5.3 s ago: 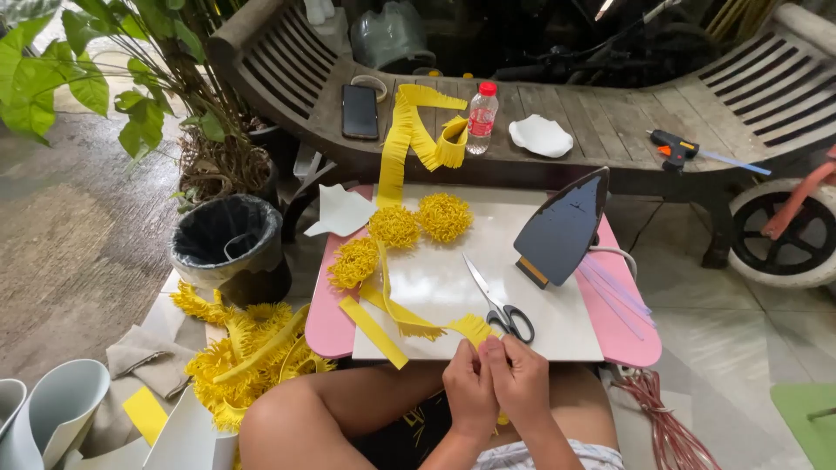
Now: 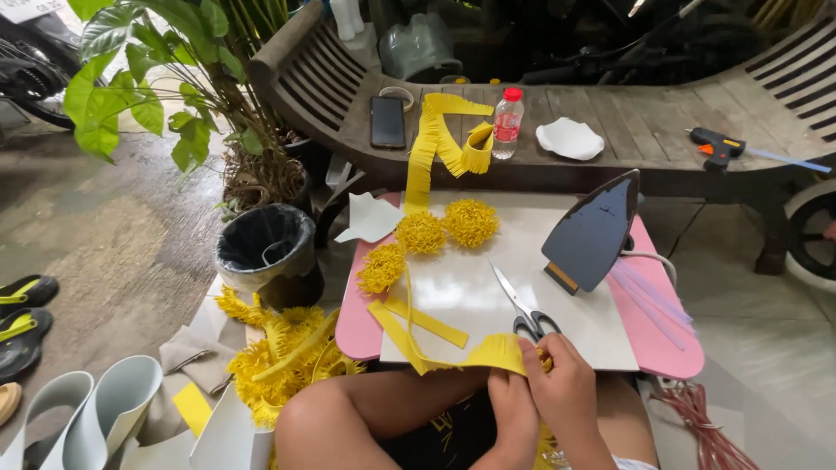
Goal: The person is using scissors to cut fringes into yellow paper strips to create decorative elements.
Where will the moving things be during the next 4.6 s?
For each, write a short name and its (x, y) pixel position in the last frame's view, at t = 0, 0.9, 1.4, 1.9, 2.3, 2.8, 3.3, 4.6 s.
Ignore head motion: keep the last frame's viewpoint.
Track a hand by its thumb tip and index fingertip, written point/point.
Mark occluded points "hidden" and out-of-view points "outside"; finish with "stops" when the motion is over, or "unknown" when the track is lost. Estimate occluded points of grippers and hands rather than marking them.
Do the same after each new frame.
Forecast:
yellow fringed strip: (494, 352) (513, 344) (507, 342) (509, 346) (510, 346) (518, 344) (474, 335) (496, 339)
left hand: (506, 431)/(525, 425) (515, 360)/(525, 363) (508, 358)/(513, 367) (517, 357)/(515, 374) (525, 364)/(521, 386) (529, 361)/(524, 382) (491, 334)/(511, 335) (523, 363)/(515, 380)
right hand: (521, 346)/(534, 367) (534, 353)/(534, 377) (529, 360)/(534, 382) (539, 359)/(537, 388) (538, 363)/(531, 384) (564, 346)/(549, 371) (581, 341)/(557, 340) (539, 351)/(520, 365)

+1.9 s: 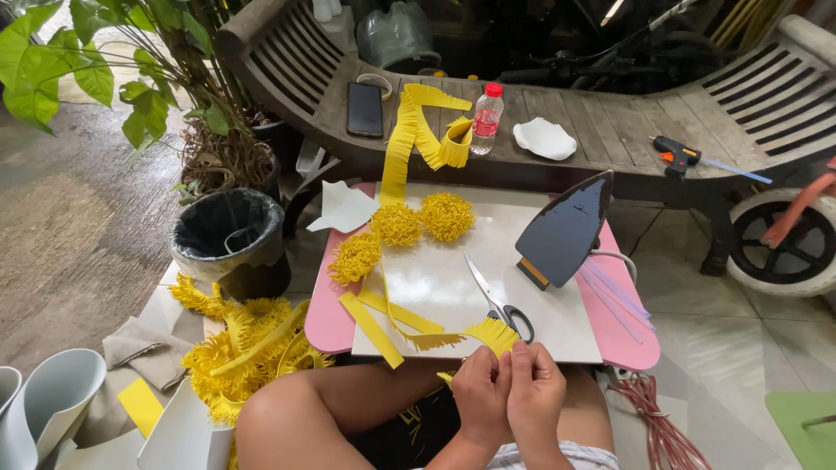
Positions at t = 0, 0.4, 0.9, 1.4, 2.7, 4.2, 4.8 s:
yellow fringed strip: (489, 334) (489, 334) (497, 333) (455, 323) (475, 328) (460, 336) (469, 339)
left hand: (496, 346)/(493, 362) (503, 353)/(498, 374) (508, 349)/(502, 369) (471, 323)/(490, 324) (502, 351)/(493, 368) (488, 350)/(487, 376) (490, 349)/(496, 373)
right hand: (517, 348)/(515, 375) (517, 351)/(509, 372) (541, 335)/(525, 360) (558, 331)/(534, 329) (516, 340)/(497, 354) (506, 346)/(501, 375) (513, 346)/(509, 367)

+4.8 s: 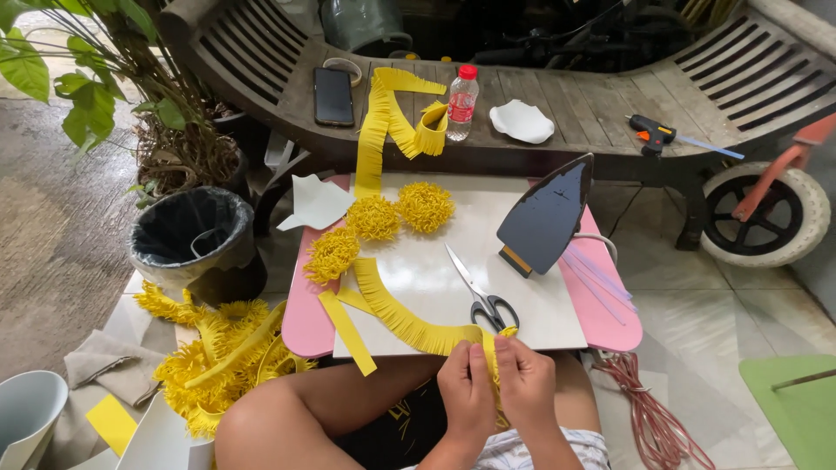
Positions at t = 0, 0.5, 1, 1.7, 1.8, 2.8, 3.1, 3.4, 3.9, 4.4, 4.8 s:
yellow fringed strip: (455, 338) (479, 333) (465, 336) (466, 330) (466, 330) (464, 329) (473, 331) (477, 333) (479, 336) (479, 332) (480, 326)
left hand: (477, 347)/(484, 371) (502, 352)/(487, 376) (497, 351)/(482, 377) (497, 347)/(481, 369) (496, 349)/(482, 369) (490, 346)/(475, 365) (512, 357)/(488, 374) (509, 352)/(489, 374) (508, 347)/(492, 374) (506, 344)/(491, 370) (503, 339)/(487, 365)
right hand: (501, 342)/(497, 364) (516, 337)/(503, 354) (510, 337)/(501, 363) (507, 334)/(499, 352) (511, 331)/(505, 353) (498, 329)/(497, 346) (509, 328)/(496, 343) (520, 339)/(502, 339) (518, 345)/(512, 373) (526, 340)/(505, 359) (520, 338)/(500, 356)

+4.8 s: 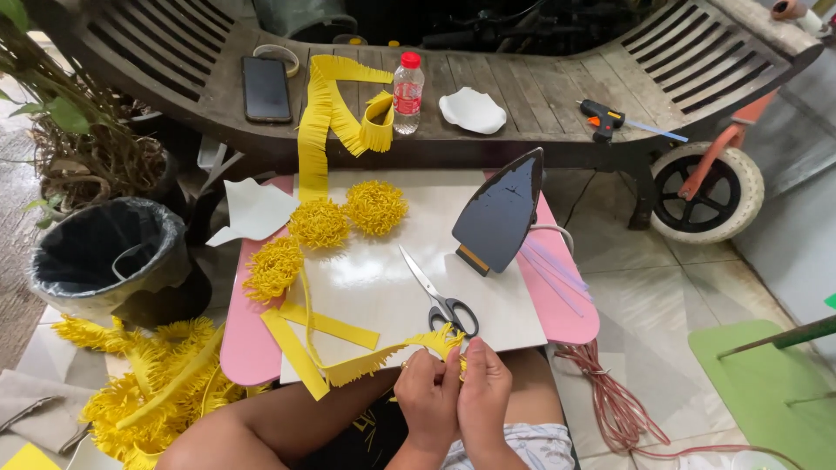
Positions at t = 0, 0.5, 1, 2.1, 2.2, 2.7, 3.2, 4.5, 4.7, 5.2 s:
yellow fringed strip: (434, 339) (432, 346) (433, 351) (419, 350) (419, 350) (429, 339) (410, 346) (401, 357) (409, 350) (423, 359)
left hand: (458, 352)/(442, 383) (454, 356)/(442, 387) (454, 359)/(443, 392) (436, 359)/(449, 358) (435, 358)/(449, 359) (433, 384)/(444, 359) (442, 365)/(437, 353) (448, 373)/(431, 354) (442, 366)/(433, 355) (454, 370)/(454, 374)
right hand: (476, 347)/(457, 368) (473, 351)/(463, 376) (477, 347)/(457, 361) (460, 354)/(452, 374) (457, 356)/(449, 373) (480, 334)/(473, 359) (500, 338)/(465, 338) (464, 358)/(458, 342) (461, 358)/(463, 353) (454, 372)/(457, 356)

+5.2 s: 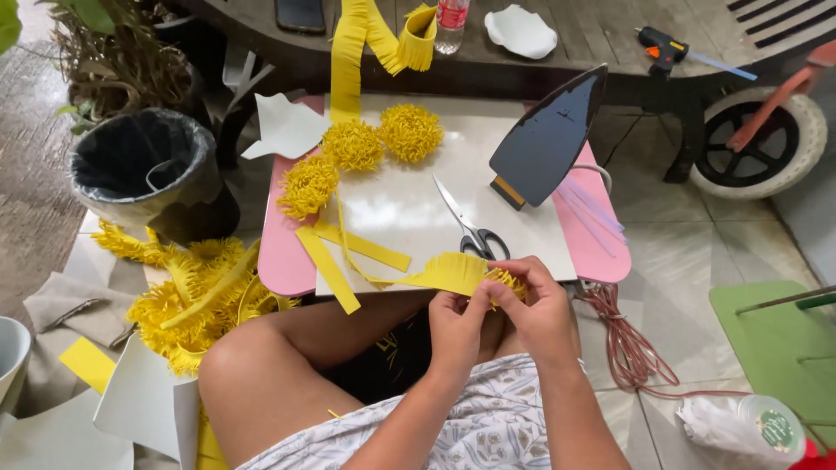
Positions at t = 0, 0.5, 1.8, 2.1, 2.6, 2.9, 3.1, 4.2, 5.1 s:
yellow fringed strip: (460, 272) (462, 254) (460, 252) (446, 259) (457, 263) (468, 266) (466, 270) (479, 265) (486, 252)
left hand: (490, 283)/(488, 288) (485, 283)/(484, 288) (478, 281)/(476, 277) (465, 276)/(463, 265) (485, 284)/(481, 274) (497, 295)/(493, 279) (496, 297)/(491, 280) (482, 284)/(482, 278) (438, 250)/(431, 234)
right hand: (491, 283)/(494, 270) (492, 288)/(498, 279) (503, 287)/(501, 285) (546, 281)/(515, 249) (499, 291)/(507, 284) (515, 288)/(510, 285) (514, 284)/(513, 280) (506, 294)/(514, 289) (532, 303)/(541, 292)

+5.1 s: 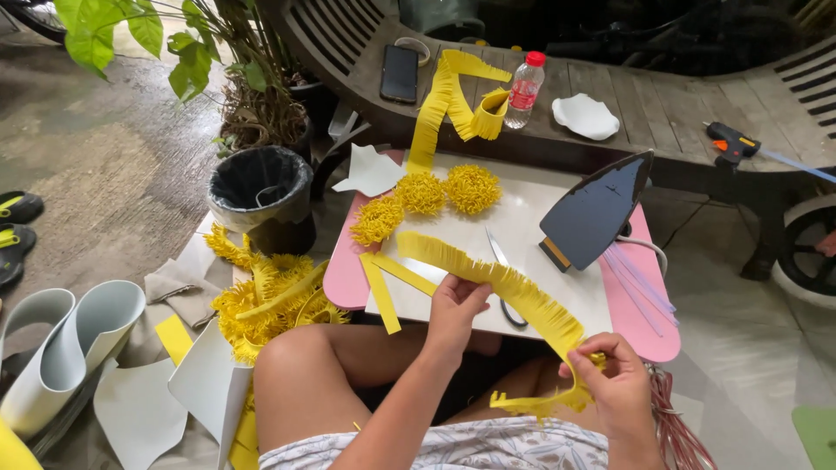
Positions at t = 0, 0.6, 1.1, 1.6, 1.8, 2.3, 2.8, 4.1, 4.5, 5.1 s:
yellow fringed strip: (533, 300) (566, 225) (565, 232) (566, 237) (566, 234) (567, 234) (561, 233) (564, 225) (561, 231) (560, 231)
black-handled scissors: (503, 268) (503, 268) (503, 268) (503, 268) (503, 268) (522, 273) (561, 308) (587, 278) (582, 283) (603, 280)
left hand: (488, 289)/(484, 274) (520, 225)/(516, 218) (524, 231)/(521, 221) (524, 229)/(514, 223) stops
right hand: (573, 360)/(584, 352) (591, 263)/(601, 262) (585, 266)/(597, 273) (517, 302)/(524, 290) (508, 307)/(517, 292) (532, 304)/(535, 284) (582, 346)/(578, 331) (615, 324)/(613, 309) (611, 323)/(606, 309) (631, 312)/(625, 297)

